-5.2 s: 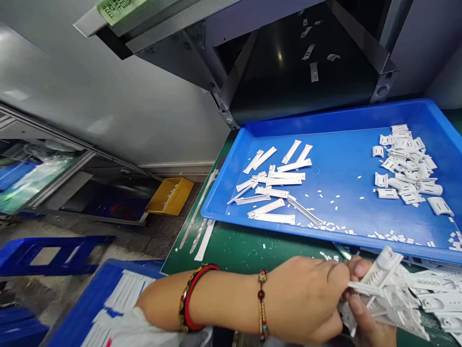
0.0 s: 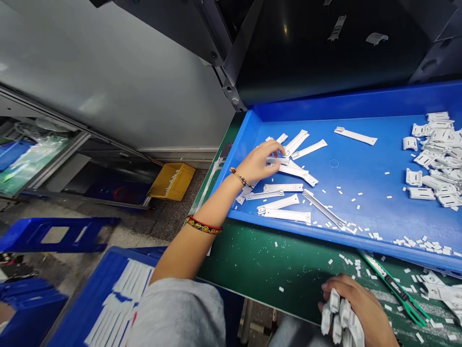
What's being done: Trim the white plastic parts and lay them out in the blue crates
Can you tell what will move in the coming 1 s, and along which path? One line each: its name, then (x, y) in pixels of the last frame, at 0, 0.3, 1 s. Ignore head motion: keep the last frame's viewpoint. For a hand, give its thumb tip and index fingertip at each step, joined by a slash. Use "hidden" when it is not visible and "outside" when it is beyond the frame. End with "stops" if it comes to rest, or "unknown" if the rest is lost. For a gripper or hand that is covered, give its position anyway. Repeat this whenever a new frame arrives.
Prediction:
left hand: (277, 163)/(284, 160) (281, 169)/(280, 172) (338, 141)/(345, 138)
right hand: (320, 303)/(317, 291) (320, 303)/(317, 288) (333, 309)/(319, 291)

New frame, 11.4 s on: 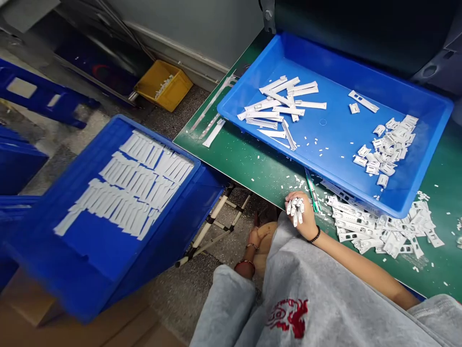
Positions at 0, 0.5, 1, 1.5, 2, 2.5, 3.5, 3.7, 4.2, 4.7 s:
bundle of white plastic parts: (295, 209) (292, 214) (303, 225) (324, 198) (327, 216) (326, 217) (329, 218) stops
bunch of long white slotted plastic parts: hidden hidden hidden (411, 232) (409, 208) outside (429, 202) (443, 205) outside (400, 214)
right hand: (288, 205)/(289, 201) (286, 208)/(287, 203) (306, 222)/(300, 210) (400, 227)/(398, 216) (399, 207)/(409, 212) (458, 209)/(441, 207) (413, 203)/(411, 210) (423, 204)/(419, 206) (438, 212)/(431, 223) (404, 224)/(401, 217)

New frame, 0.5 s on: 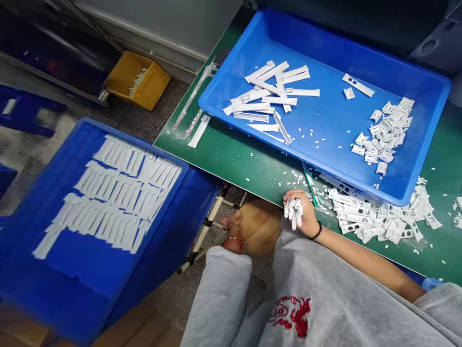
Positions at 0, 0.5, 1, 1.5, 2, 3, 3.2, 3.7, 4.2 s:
bundle of white plastic parts: (293, 212) (306, 223) (325, 194) (329, 211) (328, 211) (331, 212) (334, 213) stops
bunch of long white slotted plastic parts: hidden hidden (414, 218) (407, 193) outside (426, 185) (439, 187) (459, 197) (399, 200)
right hand: (286, 207)/(286, 202) (309, 220)/(301, 208) (403, 215)/(400, 204) (397, 193)/(406, 196) (455, 189)/(437, 189) (410, 187)/(408, 194) (420, 187)/(415, 189) (435, 193)/(427, 205) (403, 209)/(400, 202)

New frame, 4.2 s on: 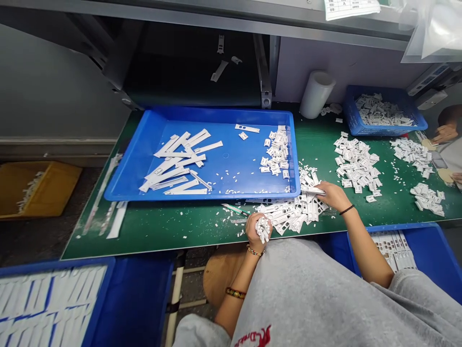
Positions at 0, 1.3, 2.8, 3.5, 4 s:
bunch of long white slotted plastic parts: (312, 190) (311, 169) (333, 170) (308, 166) hidden
right hand: (317, 195)/(313, 191) (308, 178)/(314, 175) (321, 170)/(322, 166) (305, 178)/(310, 172) unknown

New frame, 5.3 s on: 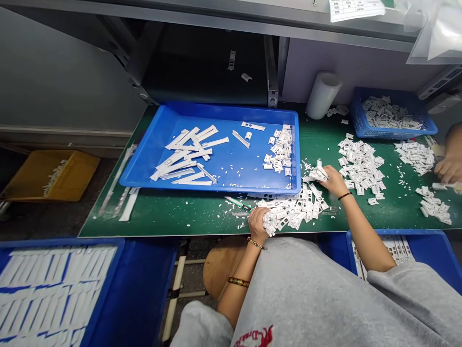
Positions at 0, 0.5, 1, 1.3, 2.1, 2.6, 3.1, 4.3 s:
bunch of long white slotted plastic parts: (315, 173) (314, 178) (324, 176) (319, 178) (306, 151) (327, 163) (340, 161) (338, 186)
right hand: (320, 180)/(318, 175) (316, 184)/(318, 178) (329, 182)/(332, 177) (325, 182)/(328, 178) (305, 158)/(310, 157) (321, 159)/(318, 161) (325, 158)/(325, 158) (329, 187)/(328, 187)

